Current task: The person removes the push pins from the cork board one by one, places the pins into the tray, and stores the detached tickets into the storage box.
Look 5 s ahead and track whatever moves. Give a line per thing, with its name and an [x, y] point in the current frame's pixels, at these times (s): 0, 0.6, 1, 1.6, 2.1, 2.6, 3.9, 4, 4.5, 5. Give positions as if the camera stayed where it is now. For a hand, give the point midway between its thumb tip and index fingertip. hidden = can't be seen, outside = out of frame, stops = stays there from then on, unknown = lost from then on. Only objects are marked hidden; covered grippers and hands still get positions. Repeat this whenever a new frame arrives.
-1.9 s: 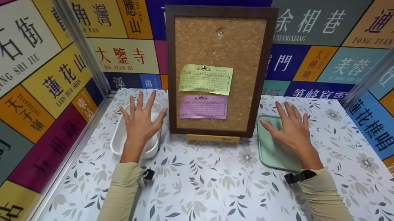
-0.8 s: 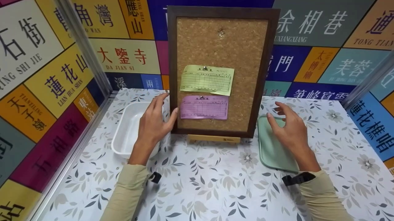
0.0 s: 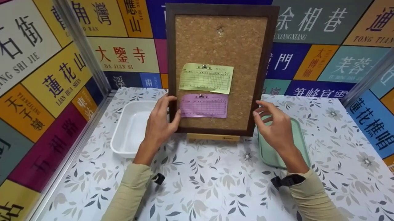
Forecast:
small metal push pin: [201, 95] [201, 95] [201, 95] [201, 95] [200, 96] [200, 96] [201, 98] [200, 98] [200, 101] [204, 105]
right hand: [259, 105] [236, 105] [220, 102] [209, 99] [205, 94] [205, 95] [205, 97] [205, 97] [204, 100] [210, 104]

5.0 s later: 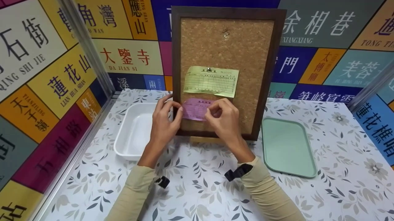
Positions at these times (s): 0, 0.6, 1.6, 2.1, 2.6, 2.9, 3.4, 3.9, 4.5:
pink paper ticket: [203, 110] [196, 111] hidden hidden hidden [173, 120] [156, 125] [156, 129] [156, 132]
small metal push pin: [208, 109] [223, 115] [263, 120] [273, 124] [274, 126] [274, 127] [273, 133] [273, 136] [273, 138]
left hand: [185, 106] [173, 100] [163, 95] [159, 94] [155, 95] [152, 97] [149, 102] [151, 104] [151, 109]
right hand: [214, 108] [230, 114] [268, 119] [278, 123] [278, 124] [279, 125] [277, 131] [277, 134] [278, 136]

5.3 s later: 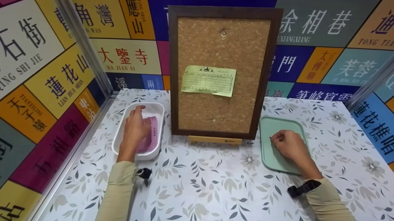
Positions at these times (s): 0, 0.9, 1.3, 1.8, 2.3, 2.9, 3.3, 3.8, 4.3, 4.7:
left hand: [151, 109] [166, 97] [178, 92] [185, 85] stops
right hand: [277, 137] [272, 118] [269, 102] [252, 88] [232, 77] [214, 72] [211, 70] [211, 67] [210, 68] [209, 70]

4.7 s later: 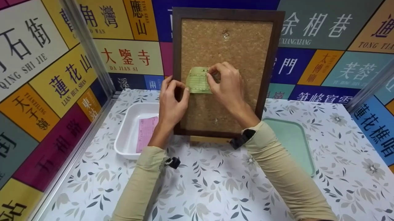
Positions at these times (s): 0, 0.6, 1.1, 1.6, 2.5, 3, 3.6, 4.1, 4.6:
yellow-green paper ticket: [206, 82] [202, 80] [197, 79] [187, 90] [177, 97] [170, 103] [159, 112] [153, 114] [151, 121]
small metal push pin: [207, 72] [214, 76] [222, 77] [236, 81] [270, 103] [281, 116] [282, 120] [280, 123] [280, 128]
left hand: [190, 85] [183, 83] [176, 81] [167, 83] [156, 87] [154, 88] [152, 89] [147, 91] [148, 97]
right hand: [211, 71] [219, 74] [228, 75] [240, 80] [273, 100] [284, 114] [286, 117] [284, 121] [284, 125]

